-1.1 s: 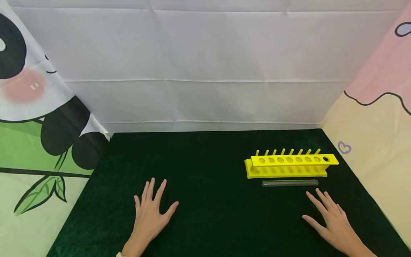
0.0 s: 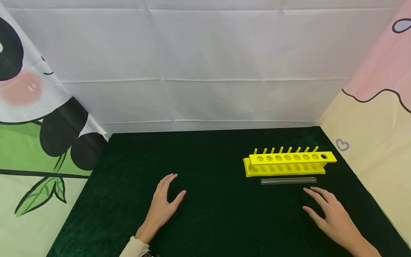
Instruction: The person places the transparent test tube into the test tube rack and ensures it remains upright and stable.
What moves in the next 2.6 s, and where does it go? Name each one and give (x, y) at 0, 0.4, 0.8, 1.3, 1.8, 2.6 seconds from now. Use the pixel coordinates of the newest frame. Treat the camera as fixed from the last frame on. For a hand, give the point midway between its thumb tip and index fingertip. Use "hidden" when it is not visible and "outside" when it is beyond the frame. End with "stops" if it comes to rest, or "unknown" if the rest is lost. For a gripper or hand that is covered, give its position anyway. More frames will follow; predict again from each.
left hand: (176, 181) (178, 179) (186, 175) (199, 167) (213, 162) (234, 158)
right hand: (297, 198) (297, 197) (296, 194) (292, 191) (289, 187) (287, 181)

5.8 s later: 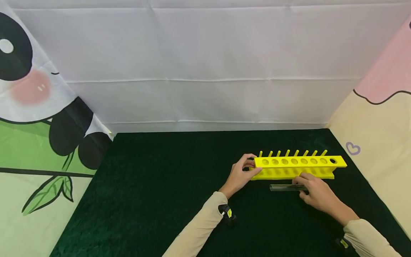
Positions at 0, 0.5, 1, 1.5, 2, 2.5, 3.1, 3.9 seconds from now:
transparent test tube: (299, 188) (300, 187) (301, 185) (303, 179) (305, 178) (307, 174) (310, 170) (316, 165)
right hand: (289, 188) (291, 189) (292, 186) (294, 180) (296, 179) (299, 176) (304, 174) (309, 168)

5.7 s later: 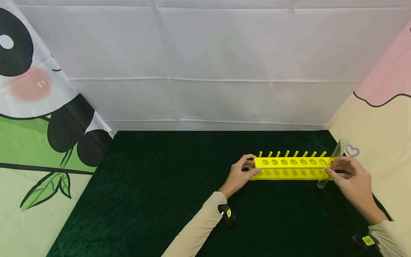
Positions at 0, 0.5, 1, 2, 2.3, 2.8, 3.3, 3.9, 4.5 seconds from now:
transparent test tube: (332, 164) (336, 162) (338, 160) (346, 155) (349, 152) (351, 151) (351, 148) (354, 149) (354, 146)
right hand: (324, 166) (327, 164) (330, 161) (338, 156) (340, 154) (341, 152) (341, 149) (345, 151) (344, 147)

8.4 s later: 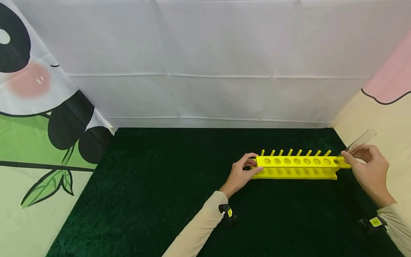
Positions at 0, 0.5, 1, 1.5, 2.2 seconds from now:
transparent test tube: (351, 151) (346, 151) (345, 152) (343, 153) (341, 154)
right hand: (341, 151) (338, 150) (337, 152) (334, 154) (334, 155)

